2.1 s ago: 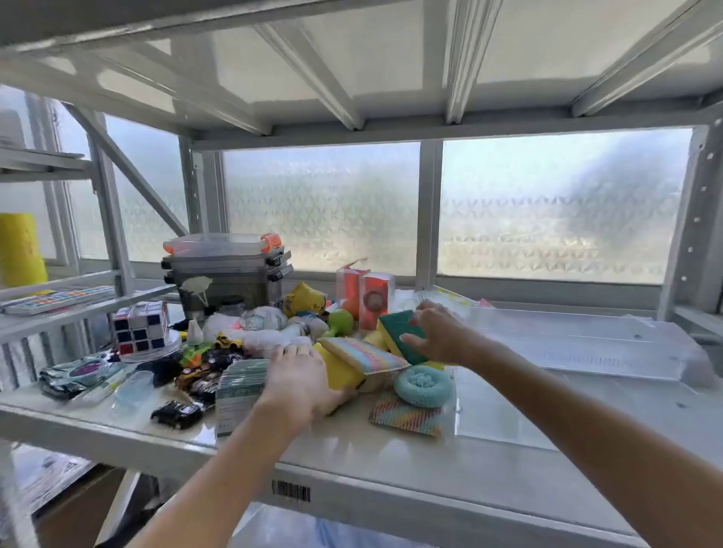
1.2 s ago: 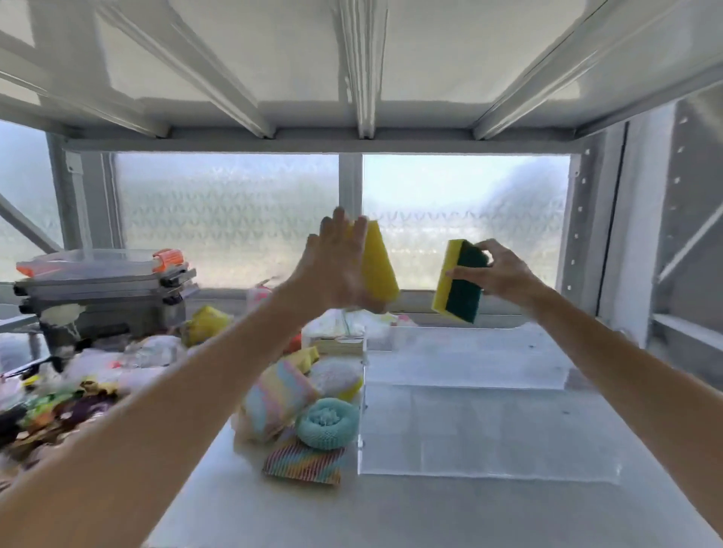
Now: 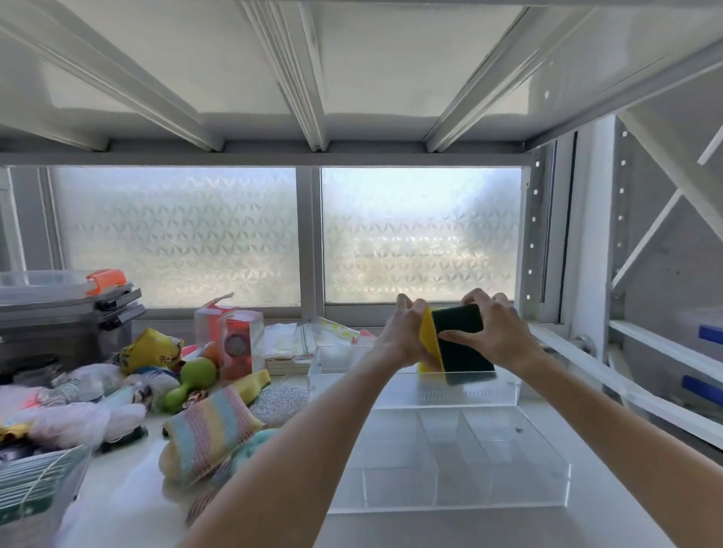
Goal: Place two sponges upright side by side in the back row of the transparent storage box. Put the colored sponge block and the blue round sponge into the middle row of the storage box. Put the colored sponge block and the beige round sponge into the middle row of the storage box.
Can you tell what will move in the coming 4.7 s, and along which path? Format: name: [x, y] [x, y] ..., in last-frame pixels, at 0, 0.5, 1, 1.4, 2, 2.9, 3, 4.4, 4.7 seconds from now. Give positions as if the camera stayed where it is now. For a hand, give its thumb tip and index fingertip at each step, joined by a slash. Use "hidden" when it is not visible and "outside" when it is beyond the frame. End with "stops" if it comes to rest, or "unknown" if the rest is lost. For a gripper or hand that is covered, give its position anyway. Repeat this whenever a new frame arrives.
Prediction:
yellow rectangular sponge: [429, 341] [413, 353] stops
green and yellow rectangular sponge: [463, 342] [449, 357] stops
pastel striped sponge pad: [211, 432] [211, 432] [213, 433] [192, 376] [332, 309] [362, 350] [363, 350] [312, 377] [312, 377]
blue round scrubber: [251, 450] [251, 450] [250, 456] [265, 401] [429, 381] [392, 445] [393, 447] [397, 461] [397, 461]
rainbow diagonal-striped sponge pad: [206, 501] [206, 501] [206, 501] [206, 501] [206, 501] [206, 501] [206, 501] [221, 447] [406, 300]
beige round scrubber: [173, 464] [173, 464] [173, 464] [173, 464] [173, 464] hidden hidden [187, 399] [302, 365]
left hand: [439, 369]/[425, 318] [390, 335]/[392, 291] [209, 479]/[217, 410] [199, 376]/[188, 393] [327, 293]/[321, 286] [362, 339]/[367, 330] [363, 333]/[370, 327] [203, 415]/[186, 416] [321, 358]/[307, 336]
right hand: [440, 335]/[463, 307] [464, 324]/[460, 297] [255, 482]/[267, 439] [276, 407]/[277, 400] [429, 373]/[427, 361] [381, 420]/[385, 411] [383, 417]/[382, 412] [241, 446]/[257, 439] [414, 278]/[417, 278]

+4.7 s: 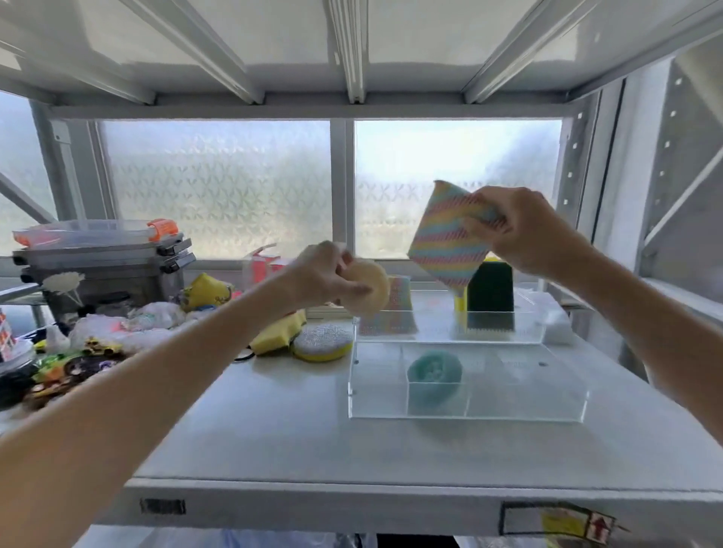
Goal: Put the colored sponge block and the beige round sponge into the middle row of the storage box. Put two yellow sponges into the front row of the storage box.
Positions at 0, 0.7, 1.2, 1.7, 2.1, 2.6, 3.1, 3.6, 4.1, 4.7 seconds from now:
rainbow diagonal-striped sponge pad: [454, 235] [468, 244] [438, 257] [405, 272] [388, 294] stops
beige round scrubber: [364, 287] [422, 350] [425, 351] [415, 353] [429, 354] stops
wavy yellow and green sponge: [278, 333] [278, 333] [278, 333] [278, 333] [278, 333] [282, 327] [279, 293] [354, 273] [369, 346] [380, 353]
round yellow and silver sponge: [323, 341] [323, 341] [323, 341] [323, 341] [323, 341] [323, 341] [289, 315] [488, 266] [546, 350] [548, 355]
left hand: [370, 290]/[356, 273] [410, 329]/[436, 346] [418, 335]/[442, 339] [404, 333]/[427, 338] [425, 338]/[456, 324] [272, 350]/[271, 328] [272, 303]/[267, 301] [350, 261]/[335, 249] [380, 316]/[364, 315] [381, 308]/[361, 296]
right hand: [460, 218]/[461, 219] [475, 222]/[463, 214] [442, 230]/[433, 223] [408, 242]/[399, 242] [386, 274]/[381, 275] [321, 325]/[318, 309] [303, 313]/[316, 316] [510, 254]/[512, 268] [549, 323]/[548, 317] [415, 342]/[425, 328]

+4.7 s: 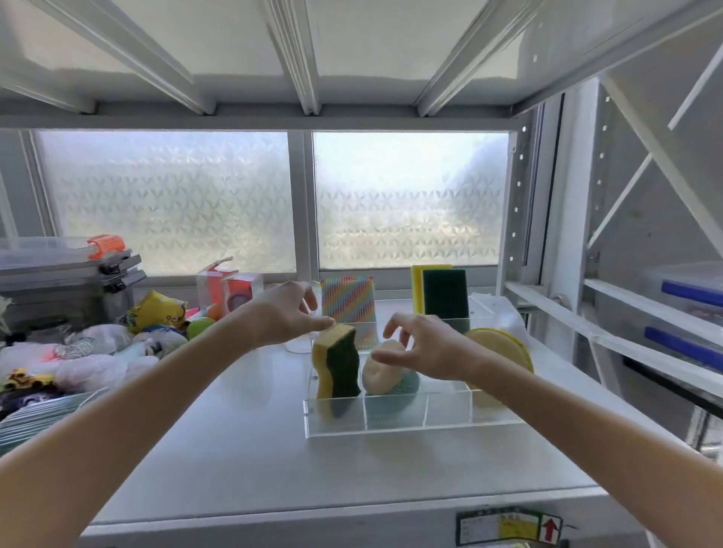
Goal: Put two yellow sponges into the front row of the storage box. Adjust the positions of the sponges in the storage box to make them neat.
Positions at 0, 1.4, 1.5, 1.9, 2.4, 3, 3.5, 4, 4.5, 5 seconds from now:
beige round scrubber: [383, 368] [440, 376] stops
left hand: [336, 321]/[317, 310] [382, 341]/[349, 309] [382, 337]/[350, 306] [387, 355]/[351, 339] [360, 278]/[329, 278] [386, 296]/[360, 290] [382, 293]/[362, 270] [379, 296]/[350, 275] [431, 262]/[436, 268] [431, 259]/[435, 276]
right hand: [371, 354]/[383, 339] [434, 338]/[436, 337] [439, 336]/[439, 335] [442, 338]/[442, 337] [434, 287]/[447, 264] [404, 281]/[425, 264] [411, 284]/[431, 270] [410, 283]/[432, 269] [417, 292]/[439, 262] [415, 293]/[438, 267]

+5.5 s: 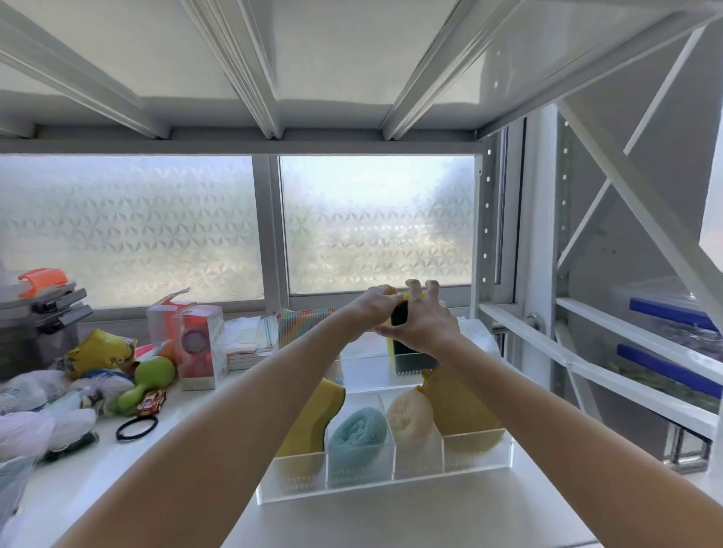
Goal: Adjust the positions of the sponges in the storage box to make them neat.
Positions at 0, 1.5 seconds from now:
left hand: [402, 293]/[400, 296] [388, 306]/[380, 295]
right hand: [373, 329]/[406, 285] [393, 330]/[408, 284]

